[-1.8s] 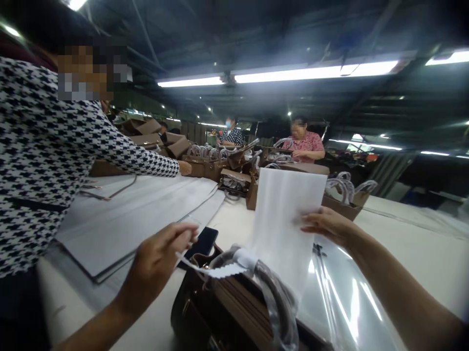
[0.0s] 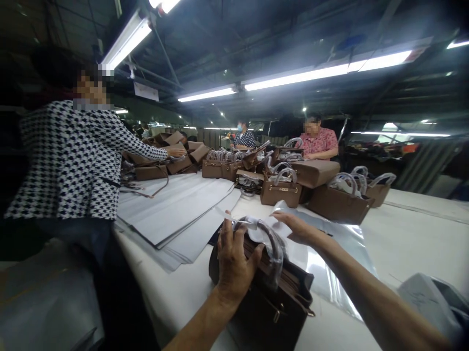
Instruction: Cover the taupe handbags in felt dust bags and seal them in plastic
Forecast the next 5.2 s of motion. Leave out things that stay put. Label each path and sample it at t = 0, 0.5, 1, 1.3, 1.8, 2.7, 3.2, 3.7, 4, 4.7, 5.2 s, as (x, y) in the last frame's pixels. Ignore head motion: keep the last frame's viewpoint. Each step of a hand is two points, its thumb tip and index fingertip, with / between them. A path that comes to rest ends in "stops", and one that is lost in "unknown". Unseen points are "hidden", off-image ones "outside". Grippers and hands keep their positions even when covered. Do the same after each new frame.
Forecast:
taupe handbag with wrapped handles: (264, 297) (268, 298) (269, 296) (271, 299) (264, 295) (258, 277) (274, 293) (278, 287) (271, 282) (267, 276) (263, 277)
white felt wrapping sheet: (270, 230) (262, 236) (260, 237) (241, 287) (238, 318) (253, 243) (300, 228) (306, 222) (311, 224) (282, 260) (291, 264)
left hand: (260, 245)/(247, 227) (264, 246)/(250, 233) (260, 246)/(259, 238) (215, 324)/(227, 315) outside (235, 312)/(241, 316) (277, 297)/(278, 293) (284, 280)/(282, 276) (331, 203)/(324, 190) (299, 295)/(305, 294) (315, 319)/(322, 314)
right hand: (284, 236)/(270, 231) (277, 241)/(265, 234) (277, 253)/(282, 228) (286, 254)/(286, 231) (289, 254)/(285, 242) (291, 230)/(284, 221) (297, 237)/(300, 239) (305, 323)/(290, 322) (308, 317)/(296, 315) (309, 319)/(311, 300) (317, 311)/(312, 302)

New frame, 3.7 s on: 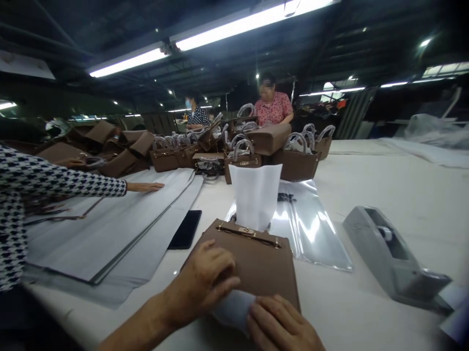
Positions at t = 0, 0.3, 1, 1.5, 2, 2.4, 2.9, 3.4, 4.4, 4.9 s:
taupe handbag with wrapped handles: (245, 271) (243, 267) (233, 270) (234, 263) (233, 261) (234, 266) (234, 263) (229, 267) (231, 270) (230, 272)
white felt wrapping sheet: (255, 200) (259, 201) (236, 252) (245, 253) (237, 255) (235, 258) (237, 256) (234, 258) stops
left hand: (236, 279)/(234, 274) (278, 170)/(270, 157) (256, 286)/(262, 282) (272, 312)/(279, 300) (261, 308)/(271, 296) (260, 309)/(268, 299) (263, 328)/(275, 313) (253, 317)/(272, 311) (254, 319)/(266, 311) (254, 325)/(264, 317)
right hand: (261, 324)/(247, 327) (262, 318)/(252, 316) (268, 309)/(268, 287) (276, 293)/(271, 285) (279, 290)/(275, 286) (285, 305)/(285, 306) (286, 291)/(288, 272) (428, 254)/(432, 256) (387, 290)/(391, 295) (266, 317)/(268, 320)

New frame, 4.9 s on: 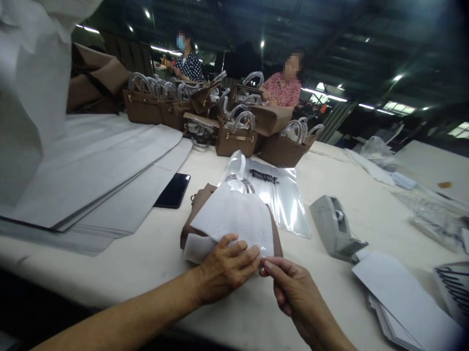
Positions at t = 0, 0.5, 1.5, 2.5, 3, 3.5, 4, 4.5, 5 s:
taupe handbag with wrapped handles: (232, 229) (232, 230) (238, 236) (233, 241) (235, 236) (237, 229) (232, 226) (232, 228) (233, 230)
white felt wrapping sheet: (234, 219) (234, 220) (239, 223) (235, 231) (235, 231) (238, 220) (233, 225) stops
left hand: (252, 267)/(261, 262) (256, 268)/(256, 266) (240, 289)/(252, 288) (193, 234)/(189, 239) (186, 225)/(191, 210) (192, 239)/(205, 228) (190, 227)/(203, 228) unknown
right hand: (267, 261)/(261, 264) (265, 270)/(272, 265) (208, 237)/(217, 210) (209, 246)/(188, 234) (207, 259)/(188, 243) (234, 252)/(219, 236) (362, 227)/(362, 229) (363, 251)/(365, 258) (245, 252)/(237, 246)

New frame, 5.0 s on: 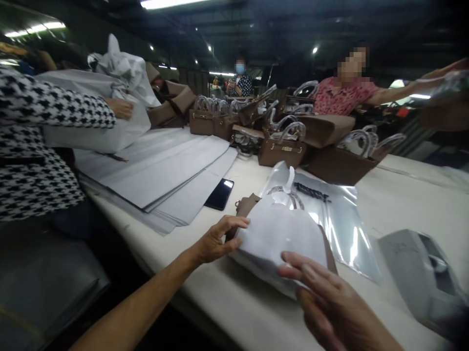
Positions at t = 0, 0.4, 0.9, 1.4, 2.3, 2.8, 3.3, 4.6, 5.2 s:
taupe handbag with wrapped handles: (284, 242) (280, 244) (280, 247) (281, 240) (285, 271) (339, 265) (308, 316) (300, 256) (300, 256)
white felt wrapping sheet: (282, 237) (280, 239) (280, 243) (282, 238) (286, 269) (341, 247) (305, 310) (300, 255) (300, 255)
clear plastic bag with black logo: (326, 216) (326, 216) (326, 216) (326, 216) (326, 216) (326, 216) (326, 216) (314, 204) (316, 205)
left hand: (241, 243)/(248, 228) (240, 242)/(252, 239) (246, 251)/(252, 242) (245, 262)/(253, 241) (222, 295)/(235, 284) (224, 243)/(235, 231) (245, 250)/(249, 239) (299, 218)/(301, 215) (271, 209)/(265, 209)
right hand: (304, 269)/(290, 260) (251, 246)/(246, 246) (247, 267)/(250, 260) unknown

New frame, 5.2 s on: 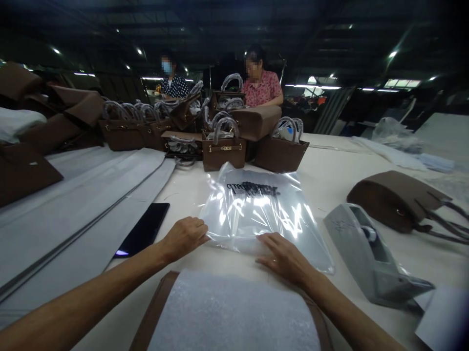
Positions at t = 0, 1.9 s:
left hand: (208, 235)/(201, 237) (242, 232)/(246, 232)
right hand: (262, 252)/(257, 243) (409, 333)/(417, 304)

